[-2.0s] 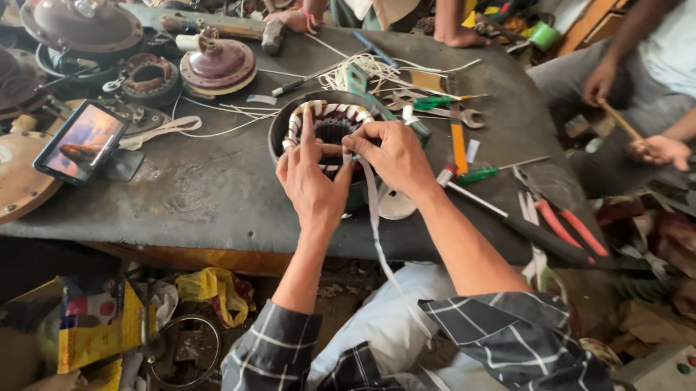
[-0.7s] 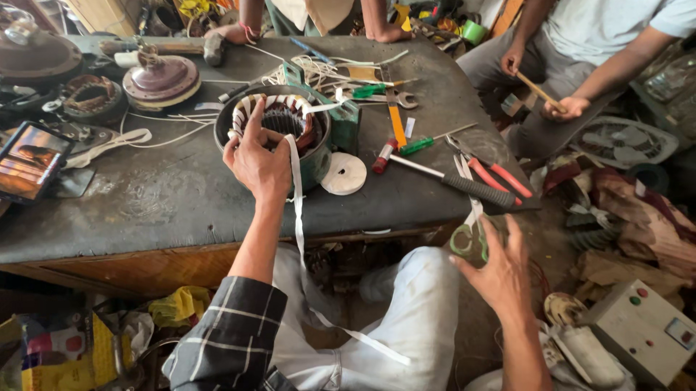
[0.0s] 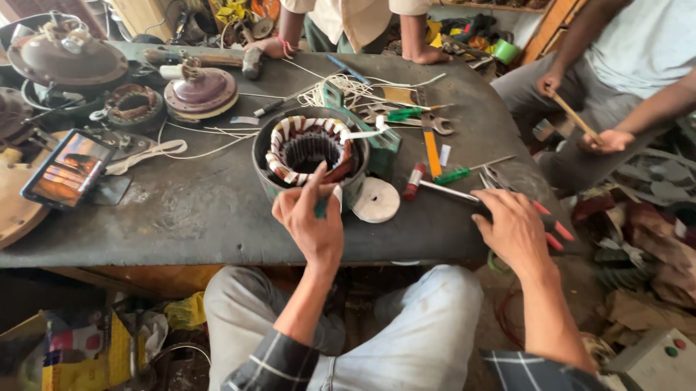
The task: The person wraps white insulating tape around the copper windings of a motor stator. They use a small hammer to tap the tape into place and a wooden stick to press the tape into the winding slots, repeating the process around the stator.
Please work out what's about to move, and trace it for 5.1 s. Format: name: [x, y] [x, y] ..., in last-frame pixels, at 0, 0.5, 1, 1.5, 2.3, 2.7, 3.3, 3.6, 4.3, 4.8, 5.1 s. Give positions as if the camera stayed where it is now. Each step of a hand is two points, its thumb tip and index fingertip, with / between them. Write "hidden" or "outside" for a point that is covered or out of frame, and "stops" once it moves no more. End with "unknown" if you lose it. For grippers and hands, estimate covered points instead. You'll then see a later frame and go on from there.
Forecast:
small red-headed hammer with black grip: [474, 199] [486, 172] [404, 146] [413, 168] [401, 172] [407, 168] [404, 167] [408, 170] [410, 173] [483, 180] [479, 194]
long white insulating tape strip: [337, 198] [330, 193] [331, 196] [328, 200] [325, 198] [328, 202] [328, 206] [328, 209] [326, 204] [326, 181] [326, 192]
left hand: [335, 192]/[323, 164] [330, 191]/[318, 175] [334, 198]/[317, 182] [332, 202]/[316, 191] [332, 199]/[316, 191] [335, 202]/[320, 193] [336, 209]/[317, 198] [336, 207]/[318, 200] [332, 203]/[316, 197] [325, 185]/[322, 155] [331, 148]/[347, 117]
right hand: [476, 218]/[477, 193] [484, 181]/[481, 157] [388, 141]/[366, 120] [409, 162]/[386, 145] [395, 176]/[373, 157] [399, 156]/[380, 142] [404, 161]/[375, 148] [410, 163]/[382, 152] [408, 165]/[378, 155] [480, 189]/[474, 159] [468, 194]/[465, 172]

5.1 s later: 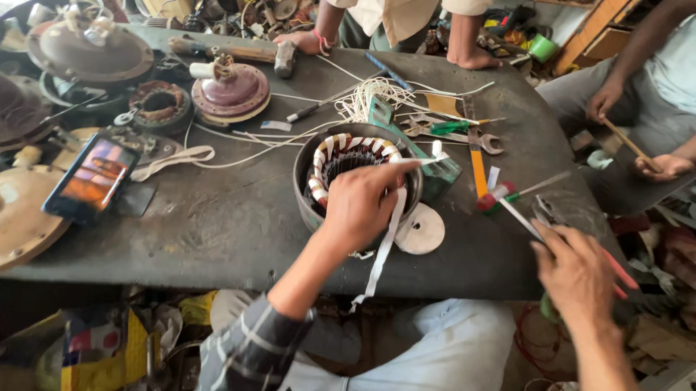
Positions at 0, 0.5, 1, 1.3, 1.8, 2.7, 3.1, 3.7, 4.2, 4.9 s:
small red-headed hammer with black grip: [539, 237] [549, 251] stops
long white insulating tape strip: [386, 244] [388, 266] [384, 258] [382, 261] [411, 276] hidden hidden [496, 320] [457, 332] [386, 295]
left hand: [393, 192]/[418, 161] [382, 180]/[402, 139] [373, 177]/[390, 135] [372, 178]/[386, 136] [376, 175]/[385, 136] [374, 169]/[385, 136] [379, 169]/[394, 134] [382, 175]/[390, 140] [390, 192]/[401, 161] [418, 307]/[415, 265]
right hand: [534, 242]/[533, 218] [389, 214]/[392, 197] [390, 215]/[384, 211] [385, 215]/[380, 209] [427, 208]/[421, 184] unknown

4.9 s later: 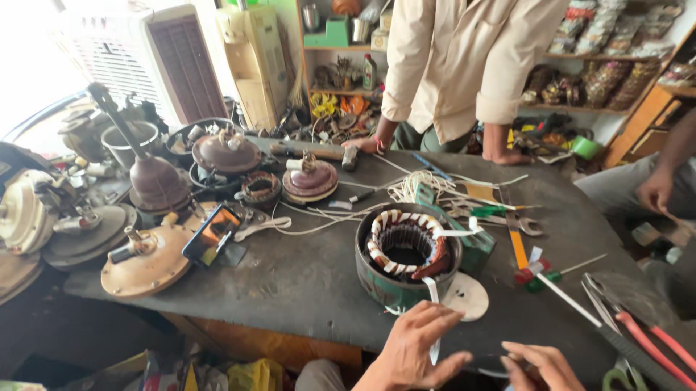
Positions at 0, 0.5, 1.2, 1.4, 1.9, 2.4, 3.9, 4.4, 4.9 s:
long white insulating tape strip: [434, 342] outside outside outside [478, 368] [456, 286] [435, 310] stops
left hand: [464, 357]/[460, 316] [455, 340]/[455, 334] [453, 344]/[444, 344] [456, 343]/[449, 339] [443, 322]/[449, 319] [446, 323]/[448, 304] [443, 322]/[441, 314] [445, 324]/[443, 317] [448, 325]/[445, 318]
right hand: [507, 359]/[510, 345] [466, 332]/[467, 322] [473, 354]/[471, 345] [476, 356]/[474, 345] [479, 281]/[480, 267] [440, 245]/[432, 235] [435, 246]/[424, 243] [439, 248]/[426, 246] [429, 251]/[423, 250]

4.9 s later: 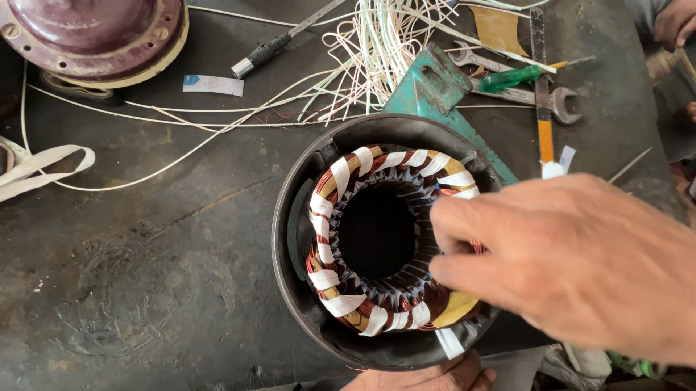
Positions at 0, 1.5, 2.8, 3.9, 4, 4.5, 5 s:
long white insulating tape strip: [449, 343] [448, 342] [445, 340] outside outside outside outside
left hand: [472, 365]/[472, 362] [476, 362]/[472, 365] [479, 383]/[484, 383] outside stops
right hand: [475, 285]/[452, 266] [467, 273]/[462, 266] [423, 285]/[417, 272] [439, 319]/[445, 311] [441, 332]/[442, 318] [432, 297]/[418, 286] [434, 297]/[427, 294]

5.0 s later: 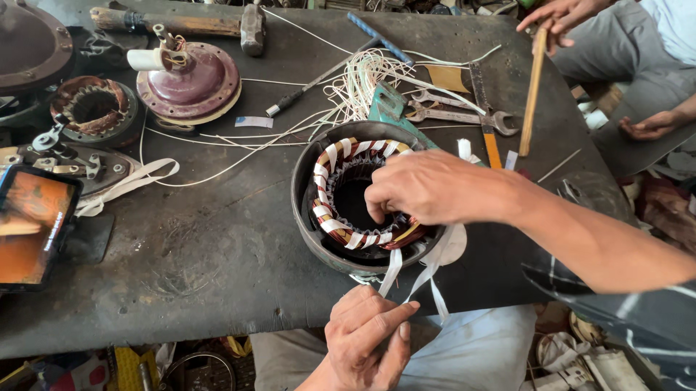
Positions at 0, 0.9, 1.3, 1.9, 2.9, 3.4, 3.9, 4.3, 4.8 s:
long white insulating tape strip: [422, 280] [425, 279] [422, 278] [424, 285] [437, 319] [441, 303] [468, 311] [362, 358] [352, 283]
left hand: [403, 326]/[412, 303] [401, 323]/[410, 299] [400, 319]/[410, 298] [405, 311]/[412, 298] [432, 267]/[430, 230] [428, 255]/[427, 212] [442, 264]/[423, 214] [437, 260]/[417, 205] [433, 251]/[402, 186]
right hand: [390, 215]/[387, 216] [394, 198]/[382, 214] [396, 203]/[389, 213] [396, 209]/[393, 210] [404, 211]/[367, 215] [447, 212]/[430, 182] [463, 257]/[445, 236] [475, 360]/[441, 322] [439, 258]/[439, 240]

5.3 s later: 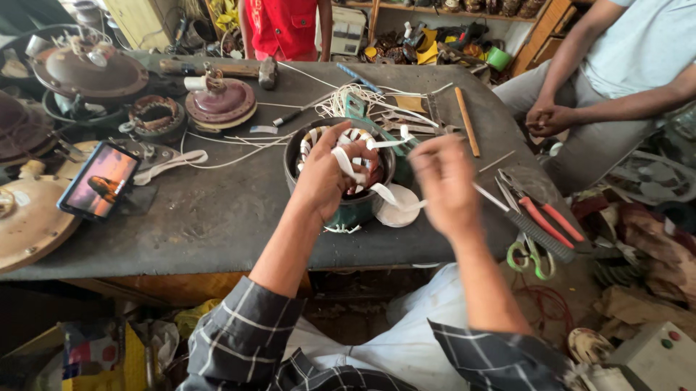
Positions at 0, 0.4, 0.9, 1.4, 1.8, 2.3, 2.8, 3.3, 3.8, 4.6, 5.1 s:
long white insulating tape strip: [364, 179] [363, 154] [342, 161] [353, 179] [354, 173] [392, 196] [471, 268] [409, 234] [406, 233] [418, 209] [415, 199]
left hand: [357, 147]/[352, 125] [362, 132]/[362, 114] [338, 113]/[340, 85] [349, 192]/[339, 154] [365, 203]/[354, 163] [364, 201]/[355, 157] [365, 202]/[356, 160] [369, 201]/[355, 164] stops
right hand: [418, 161]/[422, 154] [376, 180]/[388, 170] [355, 176]/[360, 157] [354, 177]/[355, 166] [357, 171]/[356, 163] [407, 216]/[414, 221] [569, 310]/[579, 309] [403, 220]/[399, 210] [391, 204]/[385, 209] [406, 192]/[403, 207] [365, 157]/[365, 158]

